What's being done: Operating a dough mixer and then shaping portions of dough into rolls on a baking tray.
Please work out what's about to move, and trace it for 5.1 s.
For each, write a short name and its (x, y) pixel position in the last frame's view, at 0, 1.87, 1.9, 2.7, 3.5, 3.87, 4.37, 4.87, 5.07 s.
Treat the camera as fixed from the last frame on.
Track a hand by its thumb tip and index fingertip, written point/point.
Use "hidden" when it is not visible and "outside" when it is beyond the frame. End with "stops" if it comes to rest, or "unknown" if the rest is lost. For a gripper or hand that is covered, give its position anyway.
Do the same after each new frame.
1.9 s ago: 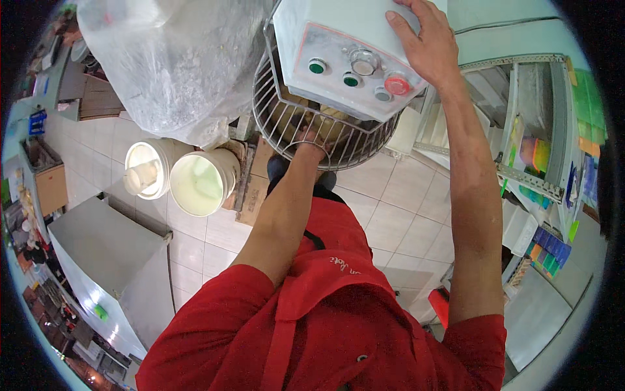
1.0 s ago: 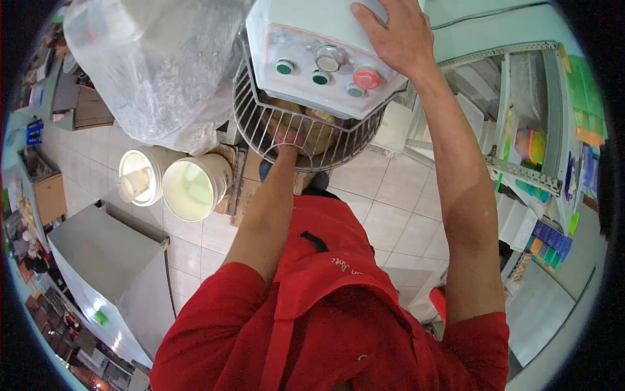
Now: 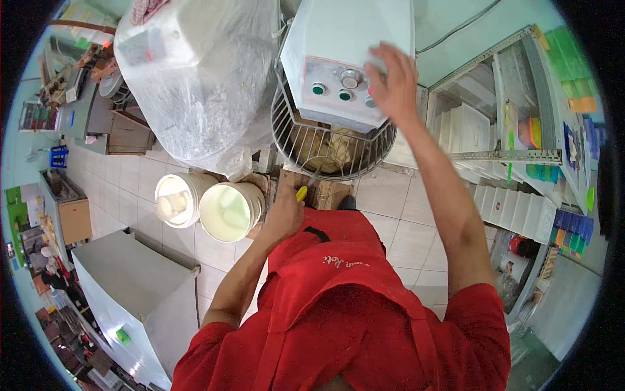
yellow-handled scraper: (302, 194) (564, 154) (564, 151) (566, 156) stops
left hand: (297, 206)/(289, 191) (280, 235)/(277, 224) (281, 234)/(278, 223) (265, 230)/(263, 223) (247, 204)/(249, 207) (245, 197)/(247, 191) (267, 213)/(269, 207) (292, 211)/(292, 207) (313, 194)/(307, 193)
right hand: (372, 64)/(377, 50) (559, 149)/(563, 149) (559, 147)/(563, 146) (382, 242)/(386, 242) (363, 253)/(363, 254) (368, 259)/(367, 260) (357, 283)/(357, 284) (364, 298)/(361, 298) (356, 304)/(352, 303)

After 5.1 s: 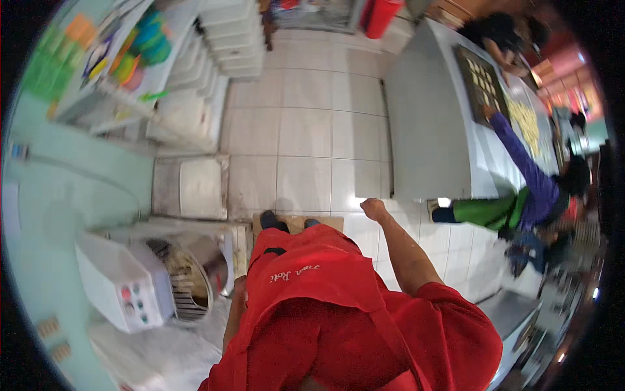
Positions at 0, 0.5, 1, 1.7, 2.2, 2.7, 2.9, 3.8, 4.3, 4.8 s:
left hand: (248, 273)/(250, 276) (234, 191)/(232, 179) (254, 166)/(256, 164) (265, 81)/(264, 83) outside outside outside (400, 13)/(400, 14) (425, 14)/(425, 16) (471, 29)/(470, 30)
right hand: (360, 205)/(362, 207) (336, 261)/(339, 264) (347, 212)/(348, 215) (348, 72)/(350, 74) (374, 48)/(376, 52) outside outside (446, 28)/(446, 32) (469, 30)/(470, 33) (504, 64)/(505, 69)

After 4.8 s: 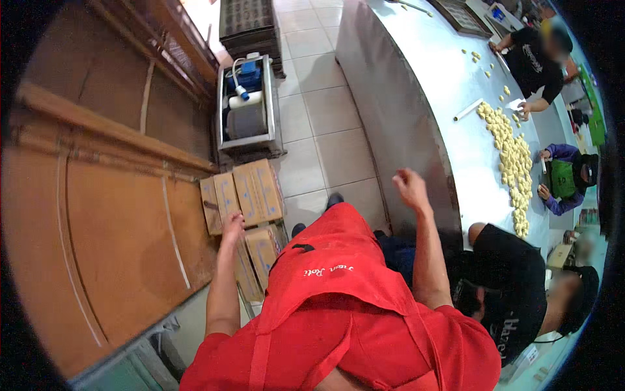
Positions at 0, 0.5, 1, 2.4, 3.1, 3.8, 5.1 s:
white rolling pin: (469, 109) (467, 116) (408, 53) (278, 40) outside (439, 187) (500, 217)
dark metal baking tray: (246, 14) (246, 14) (246, 14) (246, 3) (262, 3) (398, 89) (471, 162)
left hand: (241, 216)/(242, 213) (273, 163)/(273, 163) (256, 69)/(257, 71) (250, 27)/(248, 25) (248, 17)/(237, 15) (362, 63)/(363, 66) (450, 91)/(451, 95)
right hand: (396, 177)/(400, 170) (457, 120)/(470, 124) (398, 73)/(403, 78) (285, 53)/(287, 50) (301, 9)/(304, 11) (417, 181)/(418, 186) (477, 211)/(464, 219)

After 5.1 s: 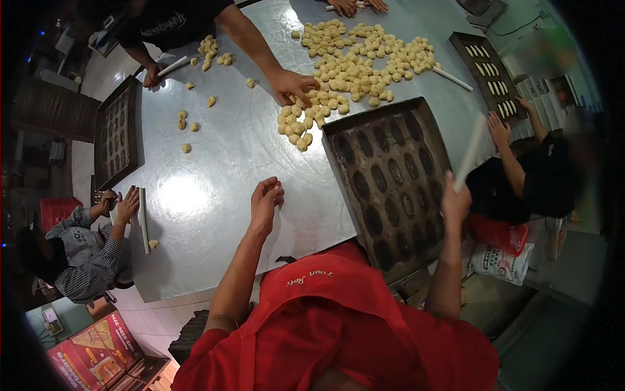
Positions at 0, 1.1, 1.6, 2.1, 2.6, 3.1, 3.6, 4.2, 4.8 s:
white rolling pin: (469, 156) (323, 89) (188, 124) (285, 123) (345, 74) (388, 83) (386, 73) (340, 65) (206, 170)
small bunch of dough balls: (301, 122) (314, 119) (184, 166) (175, 183) stops
large bunch of dough balls: (352, 78) (352, 78) (352, 78) (352, 78) (352, 78) (346, 78) (357, 81) (307, 87) (180, 229)
left hand: (276, 188)/(275, 179) (302, 120)/(293, 111) (178, 178)/(170, 161) (198, 210)/(186, 201) (235, 158)/(227, 145) (316, 75)/(314, 77) (334, 70)/(329, 72) (286, 86)/(292, 78) (169, 248)/(159, 246)
right hand: (447, 172)/(447, 182) (312, 100)/(314, 102) (186, 148)/(181, 142) (298, 136)/(300, 124) (339, 88)/(348, 85) (382, 78)/(384, 80) (368, 69)/(370, 72) (330, 71)/(322, 67) (219, 194)/(218, 189)

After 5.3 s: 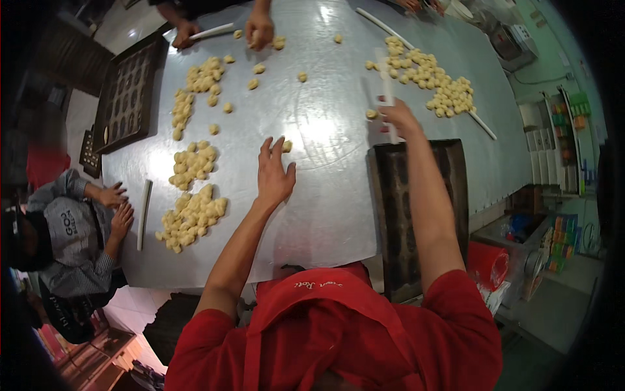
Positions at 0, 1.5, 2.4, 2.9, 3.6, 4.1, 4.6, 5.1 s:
white rolling pin: (388, 95) (370, 181) (274, 236) (294, 215) (309, 201) (309, 201) (309, 201) (303, 210)
dough piece: hidden (179, 207) (268, 229) (270, 228) (265, 235) (261, 240) (356, 150) (350, 162)
dough piece: hidden hidden (177, 248) (177, 248) (177, 248) (180, 249) (219, 255) (271, 225)
left hand: (293, 162)/(288, 141) (188, 197)/(192, 203) (259, 222)/(251, 198) (273, 259)/(273, 237) (242, 254)/(236, 244) (190, 244)/(176, 234) (225, 249)/(222, 243) (273, 235)/(272, 215)
right hand: (384, 111)/(384, 104) (374, 199)/(389, 184) (285, 228)/(280, 219) (300, 220)/(302, 212) (254, 238)/(254, 215) (249, 239)/(249, 214) (354, 163)/(365, 157) (308, 209)/(307, 198)

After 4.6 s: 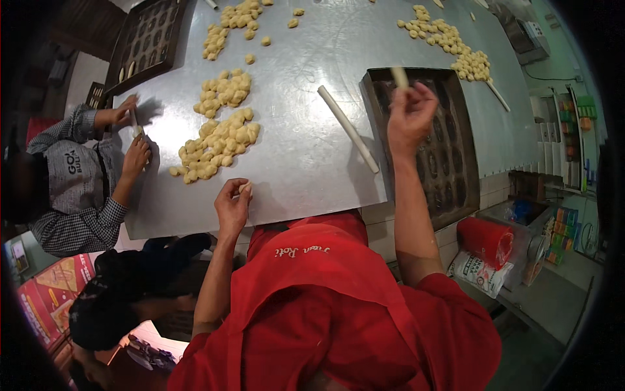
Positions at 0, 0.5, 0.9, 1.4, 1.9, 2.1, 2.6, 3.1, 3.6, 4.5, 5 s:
white rolling pin: (350, 129) (343, 139) (315, 154) (362, 117) (362, 117) (362, 117) (362, 117) (369, 113) (320, 152) (361, 109) (361, 109)
dough piece: (400, 79) (386, 99) stops
dough piece: (244, 190) (308, 153) (305, 152) (304, 160) (319, 147) (326, 142) (342, 128) (404, 97) stops
dough piece: hidden hidden hidden (187, 179) (187, 179) (190, 179) (240, 207) (284, 156) (310, 152) (306, 166) hidden
left hand: (249, 186)/(245, 181) (304, 171)/(306, 147) (293, 148)/(286, 118) (303, 169)/(303, 146) (231, 178)/(221, 170) (195, 175)/(187, 178) (232, 196)/(227, 194) (286, 160)/(282, 153) (301, 149)/(294, 119) (302, 197)/(308, 174) (208, 185)/(197, 183)
right hand: (398, 90)/(408, 87) (342, 145)/(342, 133) (312, 155)/(314, 137) (311, 164)/(308, 147) (281, 184)/(288, 151) (274, 149)/(281, 122) (345, 132)/(346, 129) (368, 124)/(372, 109) (318, 158)/(314, 142) (320, 173)/(316, 164) (279, 152)/(286, 120)

